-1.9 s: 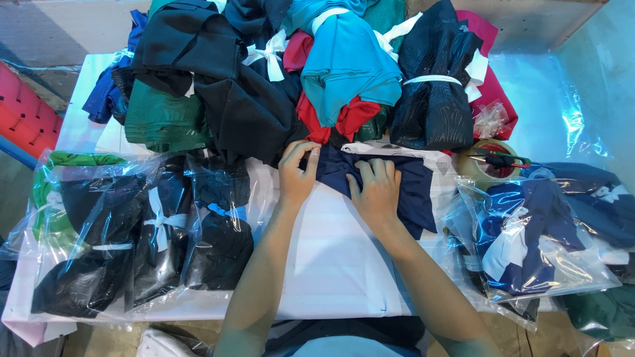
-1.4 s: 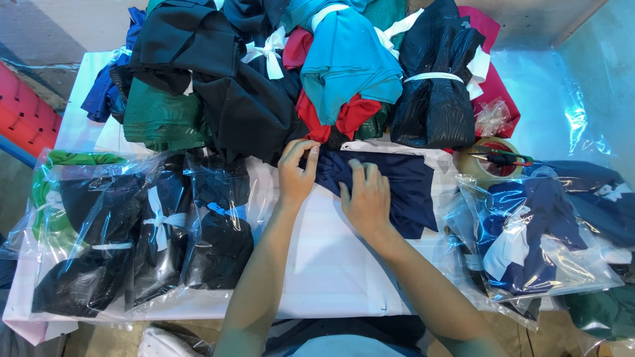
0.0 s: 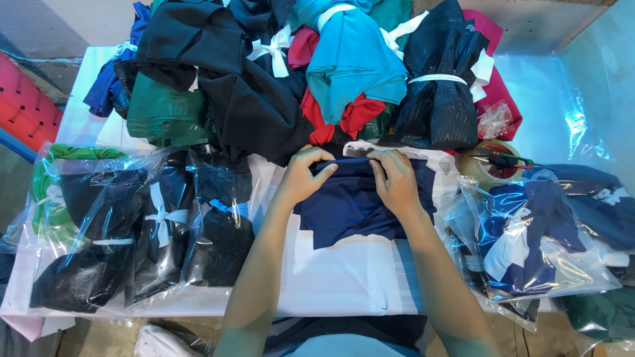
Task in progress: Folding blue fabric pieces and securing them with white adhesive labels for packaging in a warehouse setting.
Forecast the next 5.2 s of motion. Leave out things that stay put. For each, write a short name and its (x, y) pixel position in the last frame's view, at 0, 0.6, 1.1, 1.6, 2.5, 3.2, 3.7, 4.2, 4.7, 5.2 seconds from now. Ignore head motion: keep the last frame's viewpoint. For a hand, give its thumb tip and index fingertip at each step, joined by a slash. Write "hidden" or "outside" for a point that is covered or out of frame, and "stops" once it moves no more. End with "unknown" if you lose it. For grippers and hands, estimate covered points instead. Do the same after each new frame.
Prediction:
navy blue fabric stack: (357, 200) (359, 199) (356, 191) (377, 148) (364, 203) (358, 195) (360, 210) (356, 210) (343, 225) (336, 227)
left hand: (333, 165)/(336, 162) (330, 154)/(330, 147) (312, 141)/(316, 133) (318, 114)/(323, 104) (318, 146)/(330, 147) (383, 255)/(390, 221) (352, 177)/(350, 158) (332, 167)/(344, 161) (322, 162)/(331, 158) (298, 169)/(320, 160)
right hand: (372, 158)/(367, 157) (395, 161)/(396, 151) (401, 163)/(399, 152) (436, 125)/(432, 118) (404, 153)/(397, 153) (395, 153)/(389, 144) (401, 148)/(403, 160) (392, 157)/(398, 160) (346, 213)/(344, 214) (342, 249)/(332, 241)

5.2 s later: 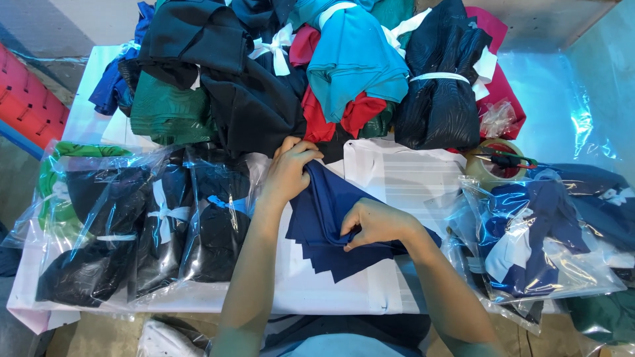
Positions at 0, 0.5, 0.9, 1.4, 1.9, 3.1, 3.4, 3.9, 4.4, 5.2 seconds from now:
navy blue fabric stack: (337, 226) (342, 226) (346, 224) (368, 214) (371, 208) (359, 181) (354, 181) (351, 180) (348, 184) (349, 204)
left hand: (300, 168)/(321, 160) (298, 166)/(323, 163) (304, 166)/(318, 154) (350, 148)/(356, 142) (357, 180)/(331, 170) (355, 160)/(354, 147) (348, 153)/(345, 140) (351, 156)/(341, 137) (343, 170)/(341, 148) (346, 162)/(340, 148)
right hand: (343, 249)/(333, 240) (338, 226)/(339, 233) (350, 177)/(347, 176) (374, 159)/(363, 166) (364, 174)/(363, 165) (367, 162)/(365, 159) (360, 164)/(362, 164) (364, 161)/(365, 178) (343, 170)/(345, 177) (347, 190)/(349, 184)

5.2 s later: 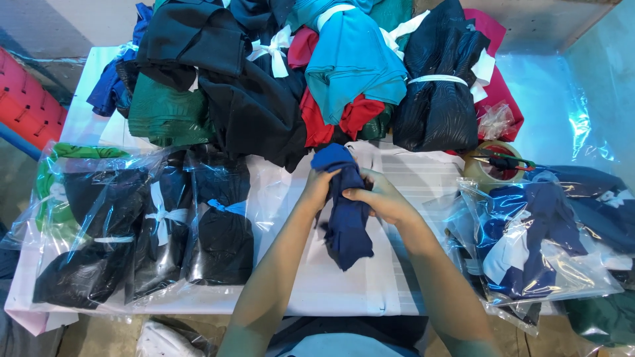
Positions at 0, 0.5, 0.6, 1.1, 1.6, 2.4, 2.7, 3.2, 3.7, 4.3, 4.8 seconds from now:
navy blue fabric stack: (345, 206) (353, 192) (353, 192) (368, 184) (360, 191) (324, 169) (322, 169) (325, 171) (337, 201) (336, 191) (335, 197)
white fabric tie strip: (364, 151) (364, 151) (364, 151) (364, 151) (364, 151) (364, 151) (369, 155) (373, 146) (322, 160) (338, 141) (315, 173)
left hand: (342, 163)/(336, 150) (344, 165)/(347, 153) (345, 167)/(350, 156) (355, 167)/(360, 160) (381, 195)/(365, 154) (333, 152)/(326, 145) (323, 155)/(317, 144) (327, 151)/(316, 130) (349, 165)/(350, 172) (342, 164)/(337, 148) (350, 158)/(343, 157)
right hand: (343, 192)/(345, 186) (354, 173)/(358, 163) (352, 172)/(356, 162) (362, 169)/(360, 163) (367, 164)/(374, 156) (388, 157)/(384, 145) (385, 162)/(381, 157) (392, 124)/(390, 116) (340, 158)/(327, 156) (354, 151)/(355, 152) (340, 159)/(332, 153)

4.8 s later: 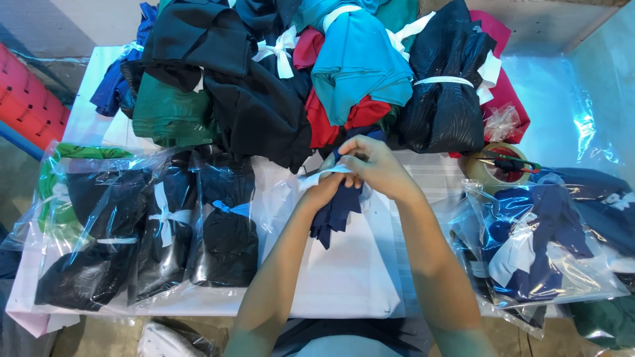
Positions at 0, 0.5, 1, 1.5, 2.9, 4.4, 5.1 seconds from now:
navy blue fabric stack: (339, 198) (344, 198) (349, 193) (349, 188) (343, 183) (344, 188) (341, 196)
white fabric tie strip: (325, 175) (332, 166) (331, 161) (335, 160) (334, 159) (342, 172) (341, 187)
left hand: (355, 159)/(348, 158) (374, 158)/(353, 161) (356, 159)/(345, 154) (346, 153)/(331, 154) (332, 146)/(329, 154) (332, 149)/(335, 164) (348, 170)/(351, 166)
right hand: (346, 160)/(338, 154) (355, 152)/(360, 152) (358, 155)/(363, 153) (355, 158)/(362, 153) (353, 169)/(353, 170) (356, 162)/(345, 157) (356, 170)/(353, 147)

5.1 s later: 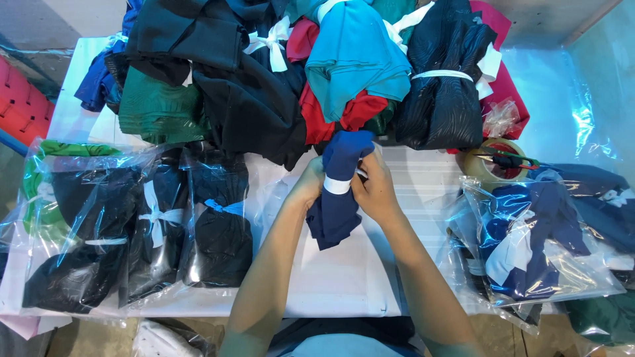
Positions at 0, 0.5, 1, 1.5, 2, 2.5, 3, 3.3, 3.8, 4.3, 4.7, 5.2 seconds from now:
navy blue fabric stack: (337, 193) (340, 184) (327, 180) (338, 185) (363, 186) (340, 191) (352, 189) (349, 201) (348, 197) (346, 198) (351, 203) (353, 203)
white fabric tie strip: (337, 184) (344, 166) (325, 163) (341, 159) (368, 165) (339, 178) (358, 162) (359, 164) (351, 163) (355, 165) (363, 167) (372, 173)
left hand: (345, 166)/(348, 162) (329, 139)/(329, 139) (321, 138)/(319, 143) (363, 160)/(332, 135) (354, 158)/(361, 158) (334, 143)/(338, 145) (342, 149)/(329, 136) (354, 166)/(358, 154) (333, 153)/(338, 148) (342, 156)/(348, 150) (350, 174)/(364, 152) (358, 170)/(371, 164)
right hand: (353, 167)/(349, 143) (366, 152)/(365, 172) (339, 166)/(334, 178) (356, 155)/(351, 167) (375, 161)/(379, 170) (347, 182)/(338, 186) (362, 160)/(366, 171) (358, 164)/(354, 171) (364, 170)/(352, 161) (358, 173)/(353, 175) (358, 173)/(365, 180) (361, 166)/(370, 175)

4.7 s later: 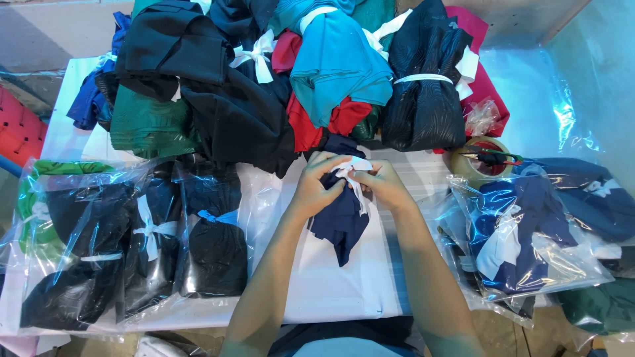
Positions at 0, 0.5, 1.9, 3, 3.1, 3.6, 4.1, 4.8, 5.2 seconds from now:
navy blue fabric stack: (342, 206) (344, 206) (331, 188) (337, 195) (338, 196) (332, 205) (333, 205) (325, 210) (330, 212)
white fabric tie strip: (352, 171) (361, 176) (317, 153) (339, 156) (340, 158) (337, 161) (339, 163) (335, 165) (333, 152)
left hand: (341, 177)/(352, 156) (348, 173)/(360, 167) (311, 138)/(313, 148) (329, 150)/(341, 155) (330, 152)/(343, 157) (327, 152)/(337, 157) (330, 152)/(339, 159) (333, 149)/(338, 161) (340, 147)/(344, 166)
right hand: (348, 176)/(355, 183) (350, 169)/(360, 178) (366, 147)/(362, 140) (361, 154)/(362, 151) (374, 149)/(374, 147) (355, 154)/(349, 153) (364, 150)/(360, 150) (352, 159)/(350, 160) (340, 171)/(339, 170)

